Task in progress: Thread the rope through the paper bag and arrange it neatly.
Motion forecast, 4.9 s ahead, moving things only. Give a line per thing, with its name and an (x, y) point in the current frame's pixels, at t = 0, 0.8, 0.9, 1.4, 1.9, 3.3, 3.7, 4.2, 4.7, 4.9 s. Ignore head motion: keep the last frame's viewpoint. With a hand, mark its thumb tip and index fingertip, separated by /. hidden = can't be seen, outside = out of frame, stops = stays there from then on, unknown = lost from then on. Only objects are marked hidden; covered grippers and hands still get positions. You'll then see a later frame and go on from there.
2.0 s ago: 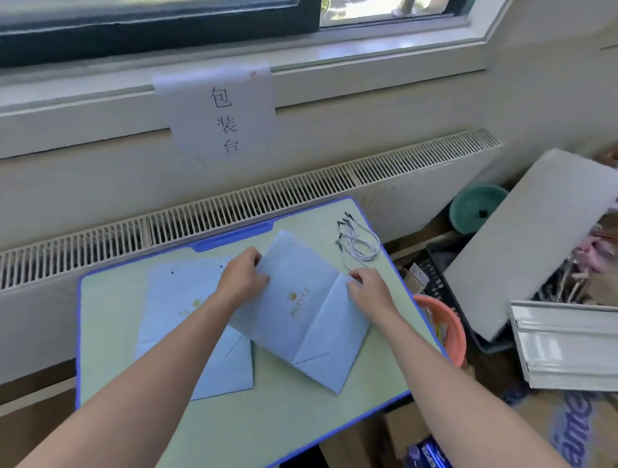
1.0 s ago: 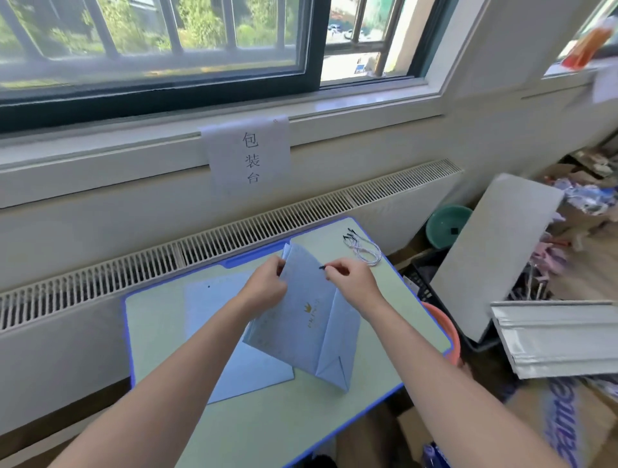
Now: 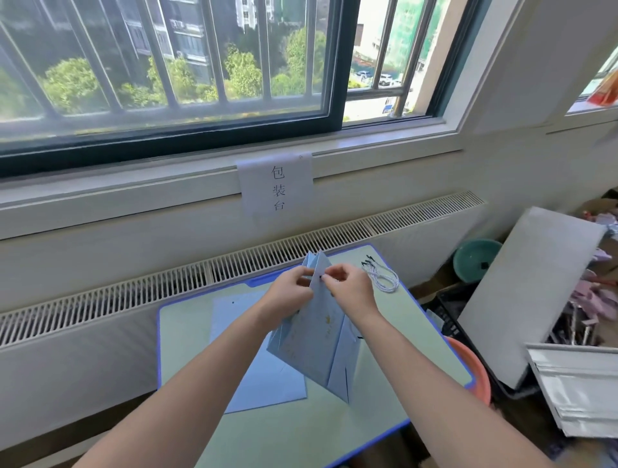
light blue paper gift bag: (317, 330) (332, 320) (336, 316) (340, 312) (328, 318) (325, 309) (324, 301) (330, 290) (366, 301) (369, 307)
white rope with black tips: (346, 314) (351, 281) (351, 278) (356, 278) (335, 287) (319, 277) (329, 270) (342, 287) hidden hidden
left hand: (306, 294)/(322, 277) (313, 279)/(320, 279) (312, 286)/(315, 294) (336, 272)/(339, 284) (309, 285)/(313, 289) (310, 287)/(319, 279) (313, 282)/(323, 286) (307, 287)/(307, 281) (339, 268)/(347, 266) (356, 257)/(356, 258)
right hand: (324, 277)/(323, 274) (344, 283)/(340, 269) (357, 276)/(353, 269) (355, 276)/(350, 269) (340, 304)/(336, 291) (320, 303)/(321, 306) (327, 296)/(329, 299) (353, 288)/(354, 277) (388, 261)/(380, 267) (398, 241)/(390, 254)

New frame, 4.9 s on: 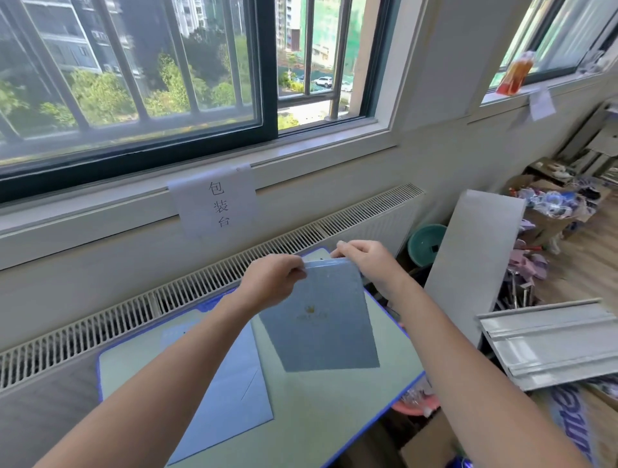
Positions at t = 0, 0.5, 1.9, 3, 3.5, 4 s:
light blue paper gift bag: (320, 316) (320, 334) (303, 350) (291, 357) (285, 346) (283, 339)
white rope with black tips: hidden (338, 270) (294, 290) (302, 346) (308, 330) (307, 324)
white rope with black tips: hidden (338, 263) (291, 278) (300, 295) stops
left hand: (301, 267)/(302, 268) (299, 284)/(299, 290) (289, 303)/(291, 313) (281, 311)/(278, 322) (263, 308)/(265, 294) (264, 303)/(269, 289)
right hand: (338, 245)/(333, 260) (345, 272)/(339, 277) (299, 316)/(293, 315) (284, 304)/(284, 304) (284, 297)/(282, 295) (280, 289)/(275, 291)

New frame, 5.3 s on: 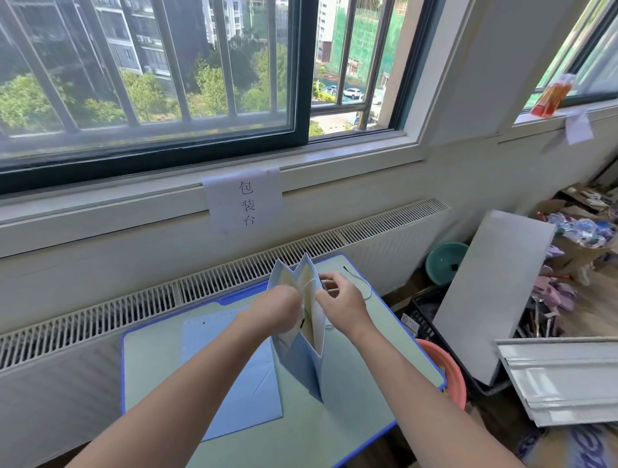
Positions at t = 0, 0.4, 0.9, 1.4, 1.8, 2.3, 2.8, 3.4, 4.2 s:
light blue paper gift bag: (300, 330) (305, 336) (303, 327) (302, 328) (301, 327) (298, 321) (312, 316) (315, 304) (301, 311)
white rope with black tips: (319, 290) (310, 313) (304, 312) (307, 290) (302, 290) (296, 294) (327, 284) (332, 292) (337, 301)
left hand: (287, 311)/(287, 318) (295, 301)/(296, 309) (284, 292)/(287, 292) (289, 311)/(291, 294) (287, 311)/(290, 295) (284, 311)/(290, 304) (311, 312)/(309, 323) (296, 287)/(289, 300) (272, 286)/(277, 275)
right hand: (319, 291)/(314, 281) (310, 307)/(303, 295) (318, 349)/(318, 347) (304, 322)/(305, 317) (304, 322)/(305, 319) (292, 324)/(302, 320) (317, 317)/(323, 310) (329, 304)/(324, 291) (352, 315)/(348, 313)

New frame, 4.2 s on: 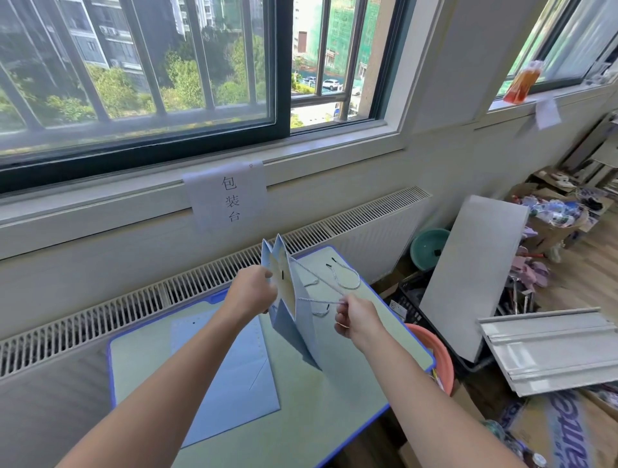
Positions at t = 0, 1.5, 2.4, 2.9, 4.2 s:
light blue paper gift bag: (293, 304) (317, 301) (316, 309) (328, 354) (317, 350)
white rope with black tips: (328, 291) hidden (322, 301) (319, 327) (319, 327)
left hand: (262, 280)/(267, 269) (318, 297)/(317, 299) (277, 276)/(280, 273) (289, 316)/(286, 302) (322, 369)/(312, 352)
right hand: (343, 304)/(340, 302) (334, 277)/(344, 282) (357, 255)/(358, 253) (347, 305)/(339, 294) (337, 343)/(347, 325)

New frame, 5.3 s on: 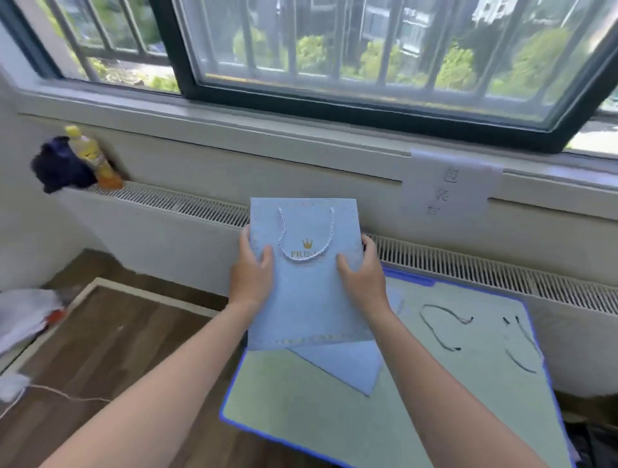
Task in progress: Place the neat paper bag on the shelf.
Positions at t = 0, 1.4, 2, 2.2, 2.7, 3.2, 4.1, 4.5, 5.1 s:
light blue paper gift bag: (307, 273) outside outside outside outside outside outside hidden hidden
white rope with black tips: (306, 251) outside outside outside outside outside outside hidden hidden
left hand: (260, 246)/(249, 225) outside outside outside outside outside outside outside (101, 144)/(110, 136)
right hand: (337, 254)/(347, 236) outside outside outside outside outside outside outside (116, 152)/(139, 146)

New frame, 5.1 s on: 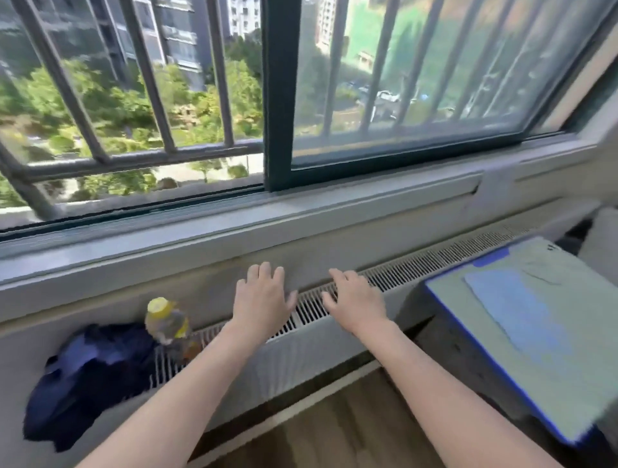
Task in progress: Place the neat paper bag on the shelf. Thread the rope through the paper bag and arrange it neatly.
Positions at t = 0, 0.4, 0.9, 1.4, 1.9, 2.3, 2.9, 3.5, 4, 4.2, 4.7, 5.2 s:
light blue paper gift bag: (517, 314) (517, 314) (517, 314) (517, 314) (528, 323) (549, 328) (569, 333) (577, 306) (591, 300) (589, 300) (586, 303) (583, 302)
white rope with black tips: hidden (547, 275) (547, 275) (547, 275) (547, 275) (547, 275) (539, 278) (605, 266) (588, 259) (586, 259) (583, 261) (580, 261)
left hand: (294, 290)/(275, 275) (407, 314)/(391, 298) (537, 333)/(514, 311) (550, 323)/(530, 307) (544, 332)/(527, 323) (524, 297)/(509, 283) (541, 296)/(536, 290) (574, 269)/(572, 272) (595, 260)/(603, 262) (599, 259)/(597, 253) (599, 259)/(590, 248) (598, 259)/(587, 248)
right hand: (321, 289)/(330, 267) (451, 317)/(464, 301) (576, 350)/(581, 333) (584, 322)/(585, 312) (559, 314)/(563, 312) (570, 309)/(573, 306) (571, 283)/(574, 291) (615, 251)/(615, 254) (610, 258)/(606, 258) (609, 258)/(603, 257) stops

